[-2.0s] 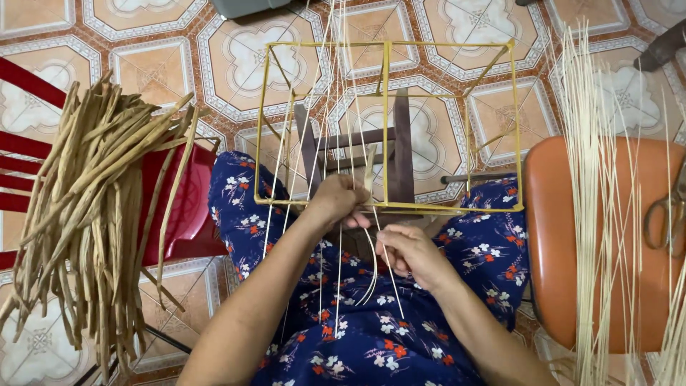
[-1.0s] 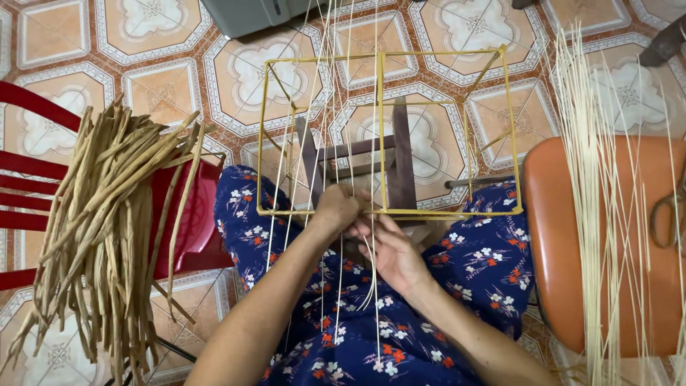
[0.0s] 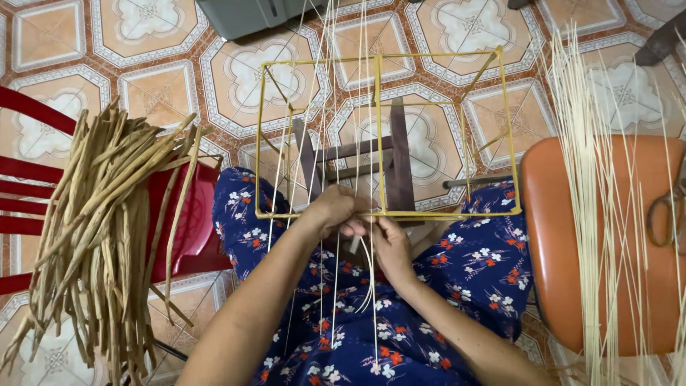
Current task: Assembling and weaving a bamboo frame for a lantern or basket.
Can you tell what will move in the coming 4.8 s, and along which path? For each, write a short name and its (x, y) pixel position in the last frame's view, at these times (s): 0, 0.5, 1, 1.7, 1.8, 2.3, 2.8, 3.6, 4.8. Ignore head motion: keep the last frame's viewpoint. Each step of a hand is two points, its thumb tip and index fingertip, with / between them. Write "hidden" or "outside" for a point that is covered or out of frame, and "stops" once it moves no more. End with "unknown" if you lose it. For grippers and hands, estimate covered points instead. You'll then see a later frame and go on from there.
yellow rectangular wire frame: (381, 135) (380, 132) (383, 135) (387, 146) (389, 151) (389, 154) (389, 151) (387, 141) (384, 132)
short flat binding strip: hidden (384, 224) (386, 191) (387, 221) (386, 227) (390, 226) (398, 220) (388, 200) (390, 215)
thin bamboo stick: (371, 182) (364, 174) (359, 165) (419, 143) (427, 140) (396, 146) (366, 151) (356, 160) (353, 156)
left hand: (370, 204)/(372, 207) (369, 195)/(368, 198) (369, 192)/(371, 198) (380, 211)/(376, 222) (383, 215)/(381, 224) (380, 211)/(381, 217) (384, 219)/(377, 202) (385, 215)/(380, 208) (375, 207)/(376, 196)
right hand: (370, 224)/(365, 218) (400, 231)/(396, 235) (394, 188)/(386, 192) (400, 230)/(395, 223) (394, 237)/(393, 225) (400, 233)/(398, 240) (412, 223)/(408, 228) (387, 184)/(388, 185) (404, 217)/(400, 224)

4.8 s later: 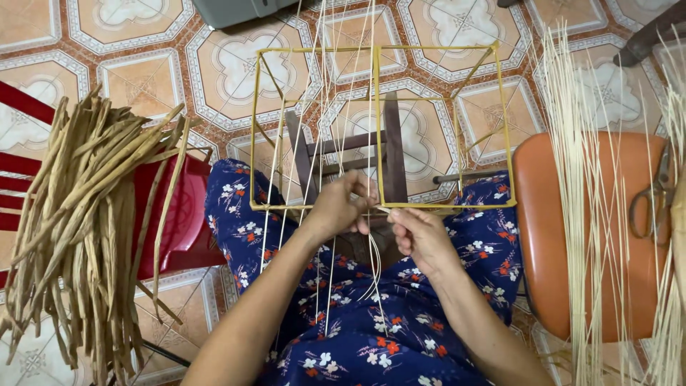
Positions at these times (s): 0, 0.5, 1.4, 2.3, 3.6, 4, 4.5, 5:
long flat binding strip: hidden hidden hidden (610, 242) (509, 225) (514, 233) (515, 232) (512, 212)
short flat binding strip: (383, 210) (396, 211) hidden hidden (390, 224) hidden hidden hidden
thin bamboo stick: (347, 150) (375, 151) (334, 158) (346, 171) (344, 166) stops
left hand: (369, 202)/(370, 191) (383, 209)/(382, 203) (370, 211)/(370, 207) (381, 212)/(382, 205) (385, 209)/(383, 205) (384, 209)/(383, 204) (390, 203)/(388, 203) (393, 205)/(386, 200)
right hand: (397, 213)/(392, 220) (422, 214)/(408, 212) (649, 283)/(664, 287) (599, 243)/(615, 232) (483, 223)/(481, 212) (395, 222)/(399, 216) (415, 218)/(419, 206) (407, 176)/(403, 167)

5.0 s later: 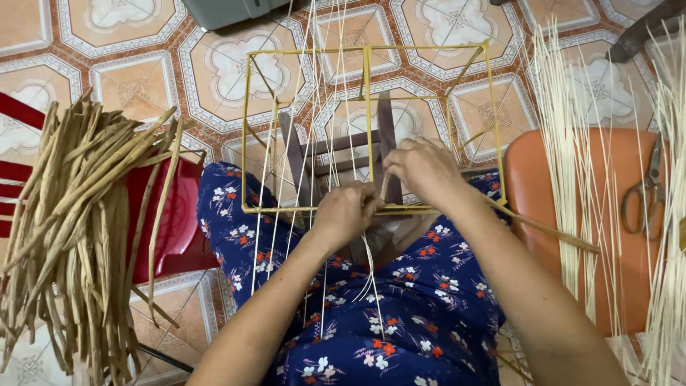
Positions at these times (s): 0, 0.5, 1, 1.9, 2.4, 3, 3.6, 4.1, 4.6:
long flat binding strip: (498, 206) (473, 275) (493, 270) (489, 91) (439, 116) (453, 123) (396, 215) (432, 95) (413, 103)
thin bamboo stick: (331, 163) (353, 154) (351, 153) (352, 157) (352, 159) (351, 158) (355, 158) (332, 165) (335, 167)
left hand: (380, 202)/(373, 197) (381, 199)/(375, 197) (379, 202)/(375, 198) (380, 200)/(374, 195) (378, 201)/(375, 196) (382, 200)/(379, 195) (380, 217)/(381, 205) (383, 199)/(372, 186) (380, 216)/(383, 205)
right hand: (393, 172)/(388, 163) (408, 233)/(423, 207) (413, 213)/(426, 188) (495, 93)/(542, 41) (507, 124)/(533, 108) (386, 214)/(387, 184) (402, 226)/(395, 237) (420, 213)/(409, 219) (392, 213)/(387, 203)

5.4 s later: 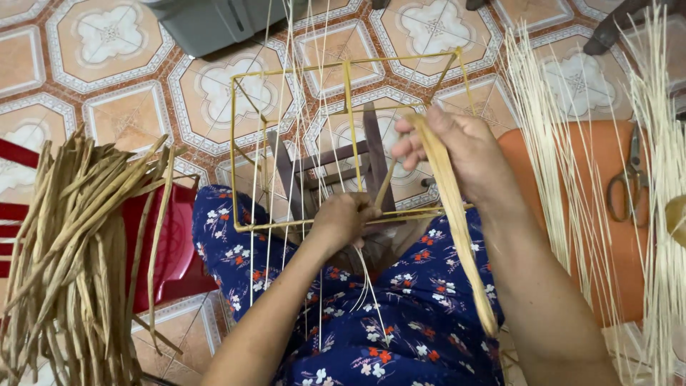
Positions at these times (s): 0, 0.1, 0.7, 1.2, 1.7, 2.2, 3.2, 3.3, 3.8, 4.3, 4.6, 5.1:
yellow rectangular wire frame: (353, 140) (351, 141) (344, 145) (341, 151) stops
long flat binding strip: (434, 150) (427, 80) (406, 104) (397, 115) (400, 111) (393, 115) stops
thin bamboo stick: (336, 166) (333, 164) (312, 166) (307, 170) (308, 166) (305, 169) (305, 169) (306, 169) (307, 170) (306, 167) (308, 167) (312, 170)
thin bamboo stick: hidden hidden hidden hidden hidden hidden (567, 164) (590, 181) (602, 209) (572, 204) (584, 198) outside
left hand: (382, 211)/(374, 213) (377, 208)/(370, 216) (367, 206)/(364, 211) (363, 210)/(359, 215) stops
right hand: (435, 108)/(408, 137) (524, 51)/(455, 53) (527, 213)/(526, 202) (552, 241)/(554, 243) (553, 239)/(555, 237) (550, 245)/(549, 245) (575, 115)/(570, 114) (592, 121)/(588, 117) (601, 207)/(607, 202) (568, 201)/(571, 204) (585, 204)/(583, 204) outside

